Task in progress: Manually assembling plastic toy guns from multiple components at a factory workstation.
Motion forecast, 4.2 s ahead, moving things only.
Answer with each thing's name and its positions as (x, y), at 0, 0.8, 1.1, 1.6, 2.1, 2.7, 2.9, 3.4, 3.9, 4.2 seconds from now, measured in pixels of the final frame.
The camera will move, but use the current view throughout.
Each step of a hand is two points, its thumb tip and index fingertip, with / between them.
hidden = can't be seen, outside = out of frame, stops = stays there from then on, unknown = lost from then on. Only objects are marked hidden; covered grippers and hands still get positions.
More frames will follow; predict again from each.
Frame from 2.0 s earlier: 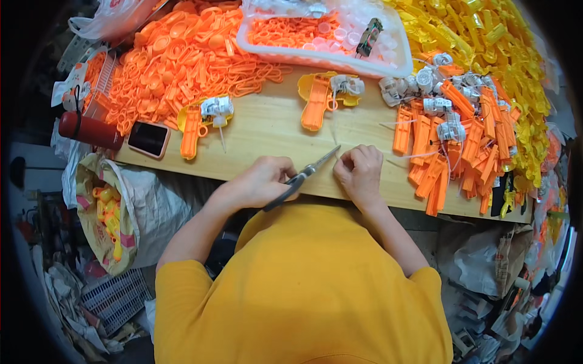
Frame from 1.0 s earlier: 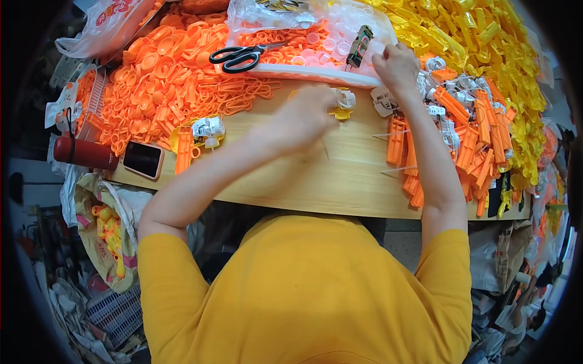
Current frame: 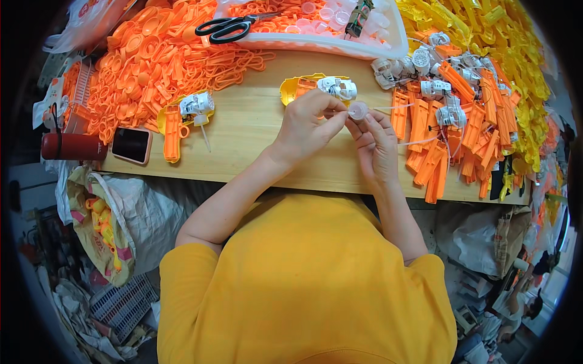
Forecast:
small translucent round cap: (358, 110) (355, 113) (358, 109) (346, 109) (335, 109) (326, 95) (337, 99) (340, 101) (337, 104) (260, 81)
short clear tube piece: hidden hidden hidden hidden hidden (325, 109) (337, 116) (338, 116) (338, 118) (260, 99)
partly assembled yellow and orange toy gun: (314, 92) (314, 92) (314, 92) (314, 92) (314, 92) (317, 96) (318, 94) (320, 95) (317, 96) (298, 92)
left hand: (343, 114)/(341, 110) (348, 117)/(346, 111) (356, 115)/(356, 103) (332, 133)/(345, 119) (335, 116)/(341, 93) (322, 102)/(330, 89) (331, 99)/(339, 85) (335, 103)/(340, 94) (332, 107)/(339, 100) (300, 106)/(304, 96)
right hand: (371, 117)/(366, 112) (366, 121)/(364, 116) (364, 122)/(368, 113) (340, 134)/(341, 129) (366, 127)/(369, 120) (348, 106)/(333, 79) (343, 104)/(332, 78) (341, 104)/(330, 76) (342, 104)/(330, 80) (334, 102)/(317, 79)

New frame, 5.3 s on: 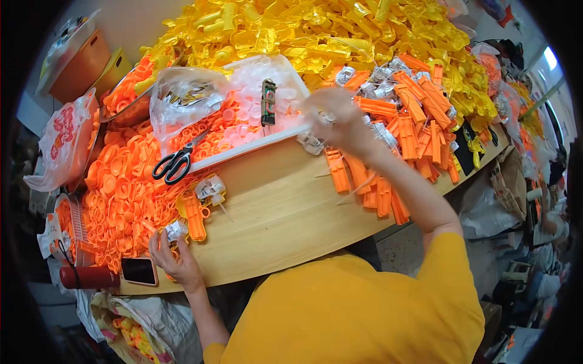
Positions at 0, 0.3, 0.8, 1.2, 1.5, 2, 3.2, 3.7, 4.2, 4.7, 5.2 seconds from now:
yellow toy gun half shell: hidden hidden hidden hidden hidden hidden (297, 89) (275, 177) (280, 199) (266, 204) (266, 204)
orange battery holder with wired white motor: hidden hidden hidden hidden hidden hidden hidden hidden (407, 72) (382, 59) (385, 40)
left hand: (178, 238)/(165, 231) (246, 227)/(243, 215) (249, 227)/(246, 218) (248, 229)/(246, 220) (247, 229)/(246, 222) (248, 230)/(247, 223) (251, 206)/(230, 181) (252, 193)/(268, 162) (302, 225)/(286, 189) (292, 199)/(281, 173) (315, 101)/(322, 108)
right hand: (312, 116)/(310, 103) (400, 72)/(406, 67) (336, 55)/(339, 47) (351, 28)/(359, 32) (339, 39)/(352, 45) (291, 34)/(309, 28) (311, 96)/(328, 82) (294, 185)/(305, 158) (352, 99)/(339, 84) (369, 58)/(369, 55) (396, 26)/(388, 23)

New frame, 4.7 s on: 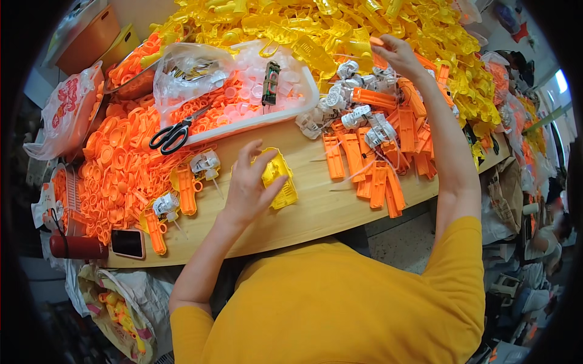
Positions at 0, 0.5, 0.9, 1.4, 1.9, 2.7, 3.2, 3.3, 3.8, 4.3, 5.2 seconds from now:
orange battery holder with wired white motor: (383, 50) (384, 28) (289, 126) (249, 195) (248, 199) (265, 215) (283, 202) (283, 201) (280, 190) (238, 162) (287, 175)
left hand: (283, 180)/(274, 153) (312, 83)/(319, 91) (317, 99)/(319, 99) (282, 190)/(296, 182) (260, 202)/(261, 190) (270, 208)/(274, 215) (283, 203)/(282, 196) (283, 204)/(282, 199) (285, 195)/(281, 192) (252, 158)/(248, 155) (276, 181)/(273, 179)
right hand: (370, 50)/(371, 47) (398, 18)/(389, 15) (304, 167)/(304, 143) (317, 139)/(284, 166) (298, 182)/(299, 167) (290, 189)/(295, 186) (295, 197)/(288, 185) (297, 197)/(286, 168) (291, 162)/(280, 154) (233, 130)/(230, 128) (296, 167)/(288, 156)

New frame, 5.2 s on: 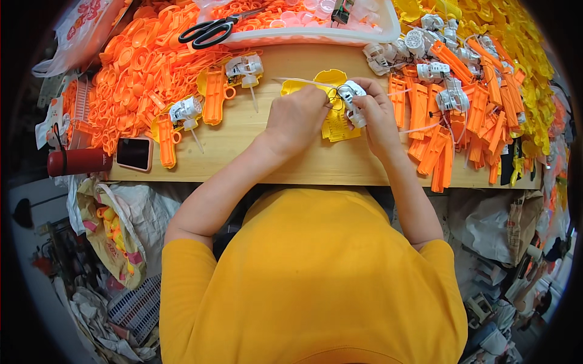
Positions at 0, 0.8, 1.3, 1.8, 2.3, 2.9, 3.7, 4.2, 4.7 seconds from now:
yellow toy gun half shell: (333, 102) (333, 102) (333, 102) (344, 115) (363, 101) (339, 137) (347, 115) (348, 113) (353, 125)
orange battery holder with wired white motor: (348, 103) (350, 104) (353, 97) (325, 85) (318, 108) (347, 82) (336, 97) (336, 100) (366, 104)
left hand: (327, 107)/(324, 103) (331, 113)/(328, 108) (337, 114)/(346, 82) (331, 95)/(319, 72) (326, 77)/(310, 61) (349, 92)/(347, 63) (333, 115)/(335, 87) (334, 118)/(337, 85) (361, 112)/(371, 78)
right hand: (355, 97)/(348, 83) (355, 97)/(349, 86) (349, 97)/(362, 76) (336, 144)/(366, 96) (343, 107)/(388, 82) (332, 117)/(349, 82) (331, 125)/(359, 77) (317, 127)/(350, 82) (368, 108)/(390, 91)

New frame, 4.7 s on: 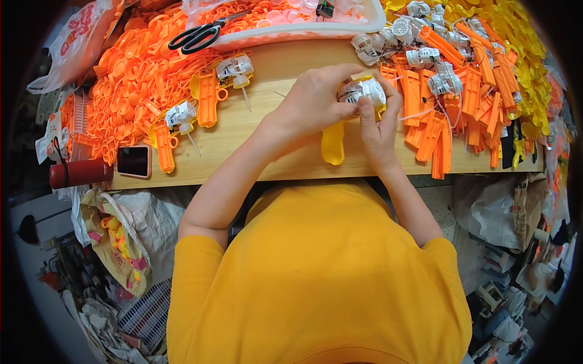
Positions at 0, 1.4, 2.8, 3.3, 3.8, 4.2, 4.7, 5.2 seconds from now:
yellow toy gun half shell: (346, 116) (310, 106) (318, 106) (316, 104) (302, 95) (304, 90) (301, 82) (275, 85)
orange battery holder with wired white motor: (357, 94) (321, 98) (329, 97) (325, 99) (299, 94) (302, 93) (301, 90) (291, 96)
left hand: (353, 103)/(360, 68) (313, 96)/(309, 93) (324, 99)/(323, 93) (313, 94)/(309, 89) (292, 105)/(288, 80) (299, 100)/(295, 79) (302, 96)/(290, 81) (260, 1)/(260, 1)
right hand: (360, 98)/(381, 79) (335, 107)/(340, 95) (338, 108)/(344, 96) (335, 110)/(341, 97) (330, 108)/(338, 97) (329, 109)/(337, 97) (326, 100)/(330, 87) (319, 97)/(323, 83)

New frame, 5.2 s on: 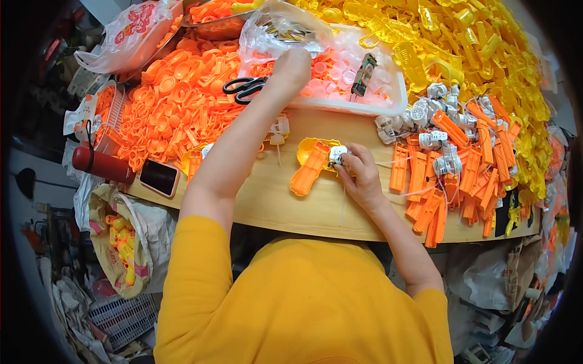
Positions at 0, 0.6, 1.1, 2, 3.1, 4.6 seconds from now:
yellow toy gun half shell: (312, 157) (313, 157) (317, 148) (317, 147) (323, 164) (325, 161)
orange battery holder with wired white motor: (317, 162) (317, 163) (325, 150) (326, 150) (325, 166) (328, 165)
small orange ring trigger: hidden (321, 69) (327, 168) hidden (337, 173) (337, 173)
dark green battery pack with probes: (363, 75) (363, 75) (363, 75) (363, 75) (314, 95) (366, 63)
left hand: (306, 65)/(306, 65) (322, 67)/(320, 70) (320, 171)/(322, 165) (332, 175)/(329, 169) (336, 99)/(317, 98) (377, 82)/(354, 69)
right hand: (340, 166)/(346, 156) (339, 167)/(345, 157) (341, 165)/(346, 154) (341, 166)/(346, 154) (335, 179)/(343, 173) (334, 180)/(343, 178)

